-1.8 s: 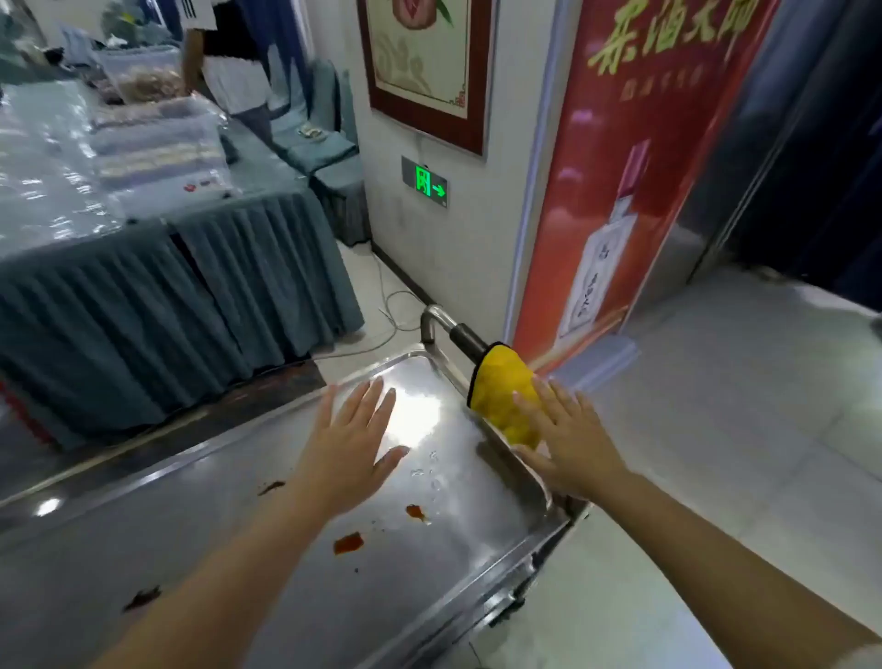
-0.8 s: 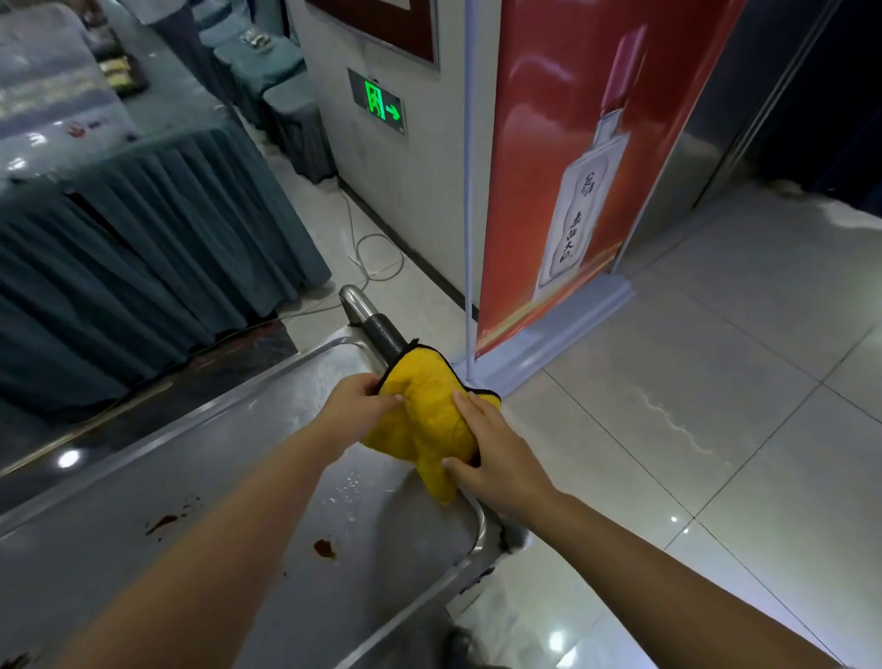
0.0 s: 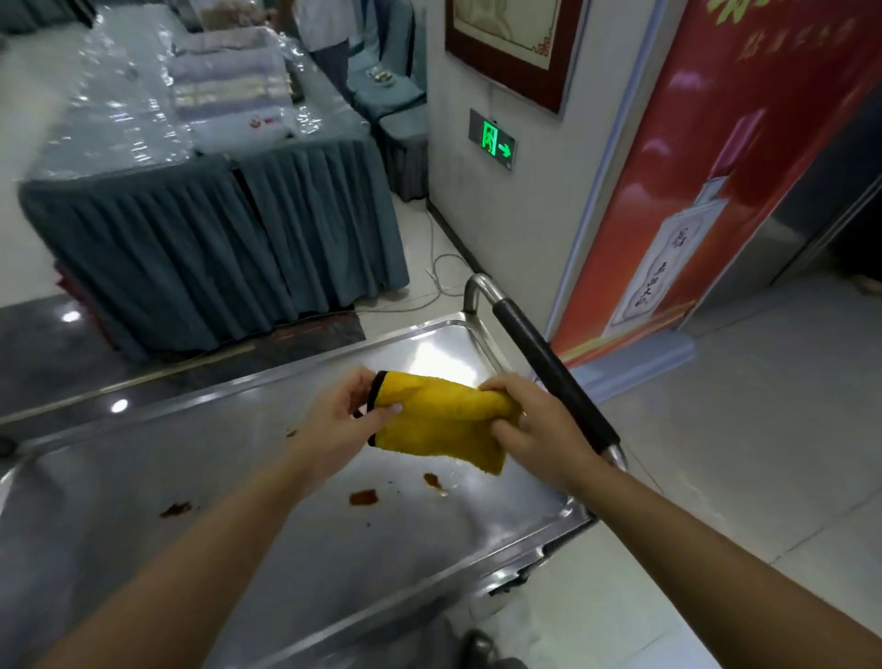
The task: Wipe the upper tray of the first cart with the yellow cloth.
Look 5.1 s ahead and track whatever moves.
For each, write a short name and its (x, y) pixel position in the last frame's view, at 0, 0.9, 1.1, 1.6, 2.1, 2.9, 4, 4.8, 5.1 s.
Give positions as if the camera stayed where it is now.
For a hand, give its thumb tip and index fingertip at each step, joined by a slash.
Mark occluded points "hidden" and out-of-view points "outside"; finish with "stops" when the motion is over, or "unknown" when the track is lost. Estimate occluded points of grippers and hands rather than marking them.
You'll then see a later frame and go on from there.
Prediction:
yellow cloth with black trim: (441, 418) (437, 563) (457, 552) (466, 474) (430, 395) (482, 439) (414, 538) (316, 401) (306, 388)
left hand: (398, 402)/(395, 383) (382, 580)/(343, 540) (382, 584)/(338, 549) (435, 533)/(337, 547) (433, 529)/(334, 545) (433, 536)/(332, 544) (311, 601)/(203, 620) (304, 595)/(197, 616) (304, 595)/(199, 613)
right hand: (487, 418)/(476, 392) (408, 607)/(414, 547) (441, 586)/(440, 535) (460, 503)/(444, 469) (425, 419)/(409, 395) (469, 470)/(459, 433) (408, 574)/(385, 536) (317, 425)/(288, 407) (298, 415)/(277, 395)

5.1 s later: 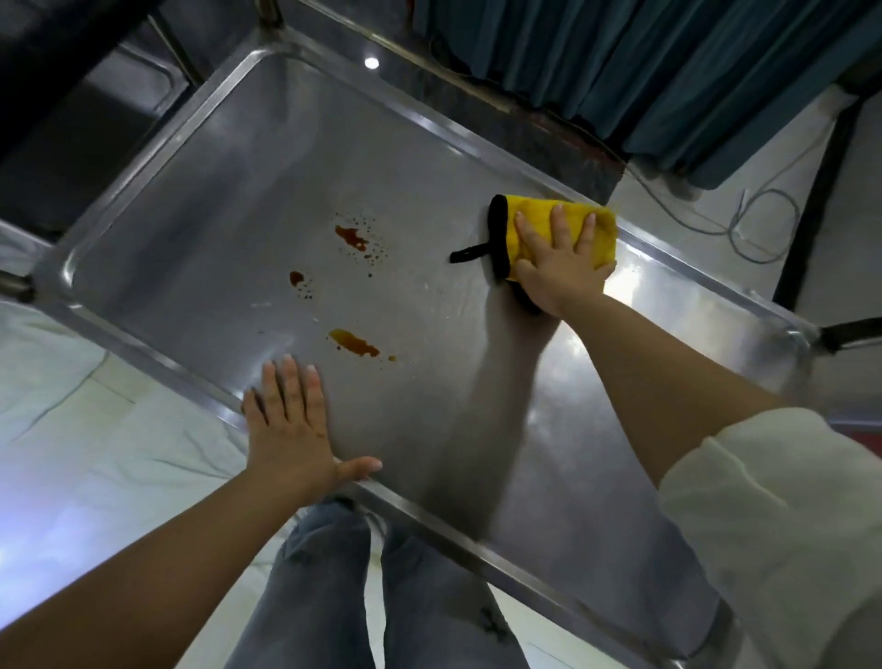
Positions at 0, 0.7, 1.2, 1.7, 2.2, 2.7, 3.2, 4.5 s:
yellow cloth with black trim: (551, 237) (441, 414) (368, 429) (351, 332) (397, 165) (363, 198) (271, 336) (307, 106)
left hand: (383, 450)/(300, 359) (336, 452)/(293, 369) (218, 363)/(168, 252) (200, 358)/(150, 250) (221, 360)/(164, 252) (218, 354)/(172, 252) (149, 345)/(108, 242) (166, 338)/(166, 209)
right hand: (517, 260)/(519, 215) (417, 450)/(410, 390) (333, 460)/(335, 402) (314, 359)/(329, 310) (370, 194)/(368, 150) (336, 225)/(330, 187) (222, 351)/(244, 302) (272, 125)/(281, 84)

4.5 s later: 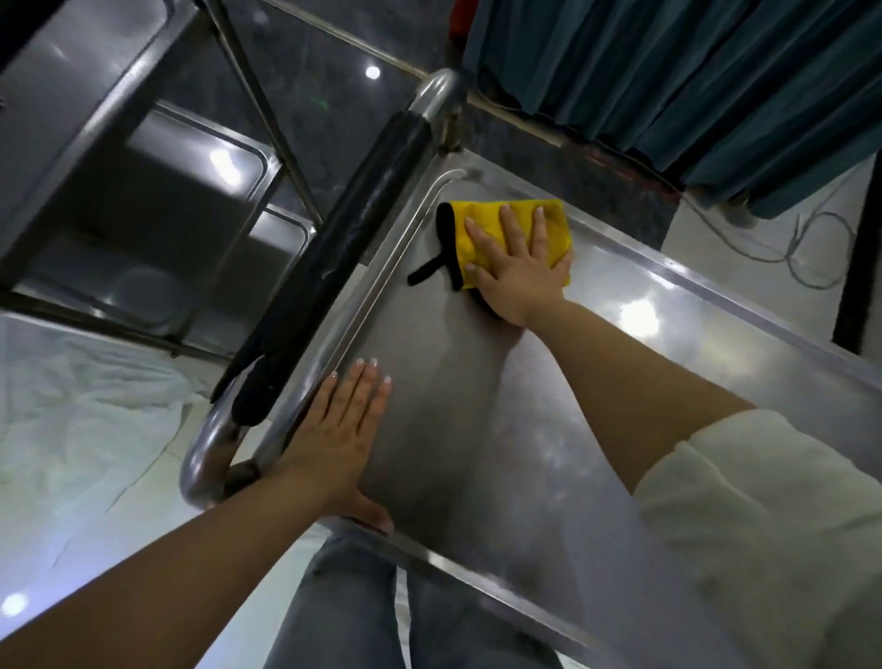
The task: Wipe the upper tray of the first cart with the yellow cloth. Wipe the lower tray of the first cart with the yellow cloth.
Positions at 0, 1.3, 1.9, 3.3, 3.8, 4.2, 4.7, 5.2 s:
yellow cloth with black trim: (504, 243) (503, 504) (399, 420) (705, 436) (652, 645) outside outside (567, 567)
left hand: (399, 517)/(381, 373) (360, 537)/(316, 430) (351, 566)/(319, 449) (490, 571)/(490, 424) (475, 613)/(466, 511) outside/(460, 658) outside/(498, 628) (528, 545)/(529, 498)
right hand: (467, 264)/(472, 218) (464, 531)/(481, 474) (366, 456)/(372, 400) (655, 453)/(680, 404) outside/(638, 626) outside outside (550, 576)/(562, 551)

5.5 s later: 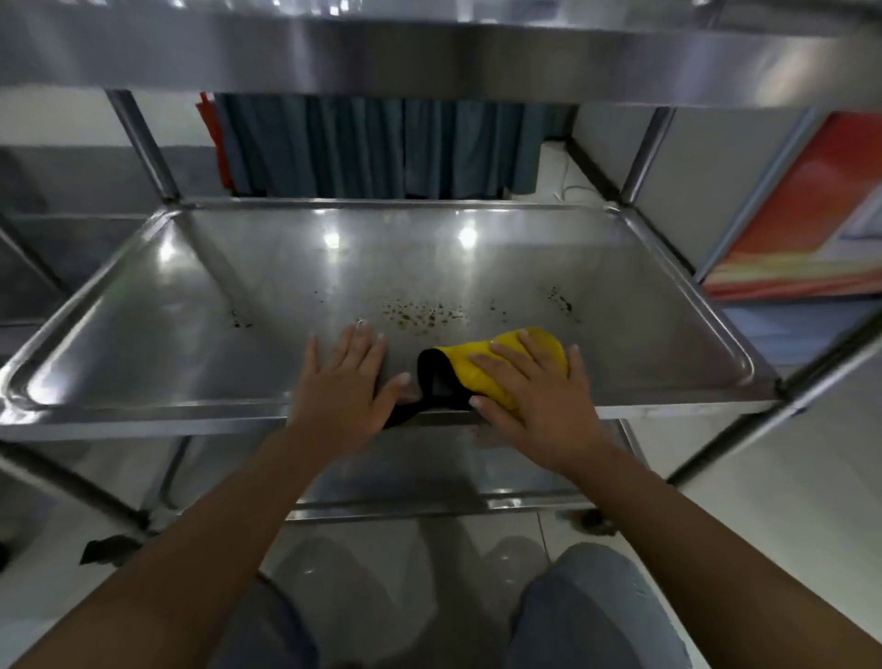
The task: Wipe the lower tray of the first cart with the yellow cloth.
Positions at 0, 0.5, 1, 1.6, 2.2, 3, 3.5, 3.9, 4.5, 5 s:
yellow cloth with black trim: (491, 370) (508, 349) (659, 330) (425, 356) (317, 349) (138, 343) (229, 342) (483, 337) (623, 332) (627, 339)
left hand: (404, 371)/(380, 330) (402, 375)/(375, 327) (402, 378)/(369, 327) (349, 372)/(318, 323) (147, 384)/(82, 349) (114, 387)/(25, 364) (139, 385)/(77, 348) (204, 381)/(187, 372) (399, 361)/(363, 320) (404, 364)/(367, 335)
right hand: (476, 398)/(477, 357) (475, 358)/(472, 332) (629, 337)/(634, 313) (406, 388)/(402, 343) (276, 373)/(288, 339) (106, 347)/(105, 334) (205, 353)/(203, 330) (448, 352)/(463, 321) (587, 350)/(601, 314) (611, 372)/(613, 333)

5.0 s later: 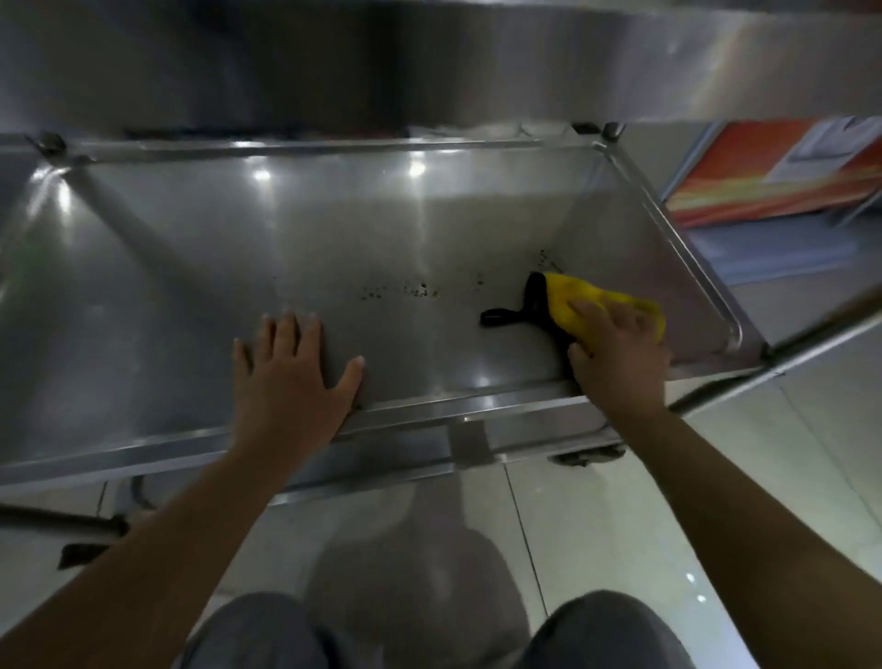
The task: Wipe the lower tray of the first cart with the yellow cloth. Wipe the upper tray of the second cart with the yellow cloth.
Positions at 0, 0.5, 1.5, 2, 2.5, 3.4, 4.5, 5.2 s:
yellow cloth with black trim: (595, 312) (648, 404) hidden hidden outside outside outside outside
left hand: (358, 361)/(312, 324) (383, 474)/(359, 366) unknown
right hand: (578, 348)/(581, 304) (777, 543)/(672, 379) unknown

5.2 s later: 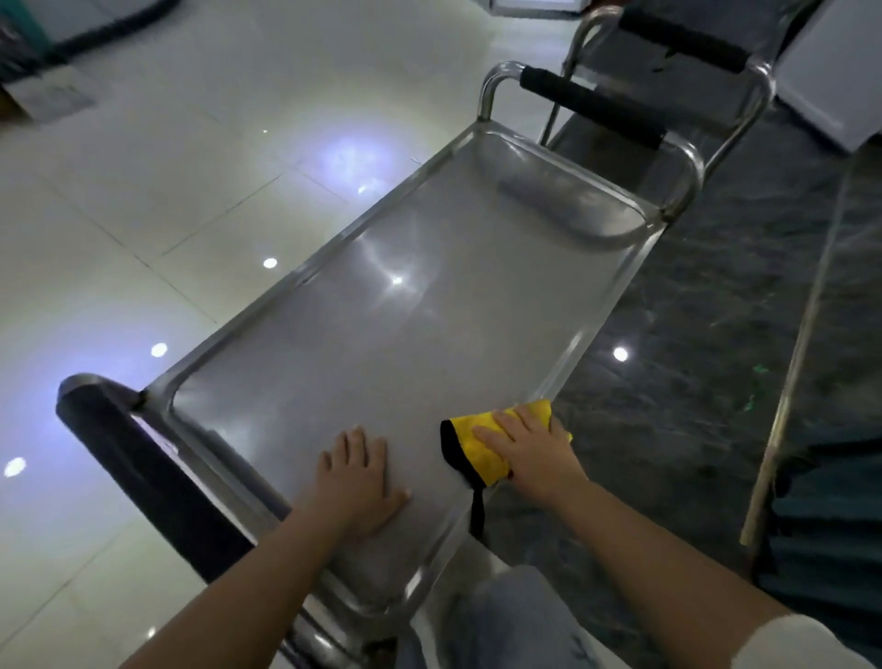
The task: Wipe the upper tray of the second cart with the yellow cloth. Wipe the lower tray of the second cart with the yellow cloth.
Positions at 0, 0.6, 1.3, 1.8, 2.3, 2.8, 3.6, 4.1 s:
yellow cloth with black trim: (496, 441) (554, 411) (612, 471) (568, 435) (499, 420) (493, 386) (462, 415) (431, 431)
left hand: (410, 482)/(380, 428) (506, 505)/(446, 471) (578, 607)/(509, 568) (541, 511)/(499, 497) (468, 452)/(445, 443) (471, 456)/(427, 446) (405, 495)/(398, 499) (402, 498)/(394, 501)
right hand: (511, 461)/(478, 419) (593, 414)/(546, 403) (636, 470)/(588, 458) (580, 431)/(547, 428) (502, 449)/(479, 428) (486, 400)/(471, 391) (456, 435)/(438, 421) (432, 445)/(412, 434)

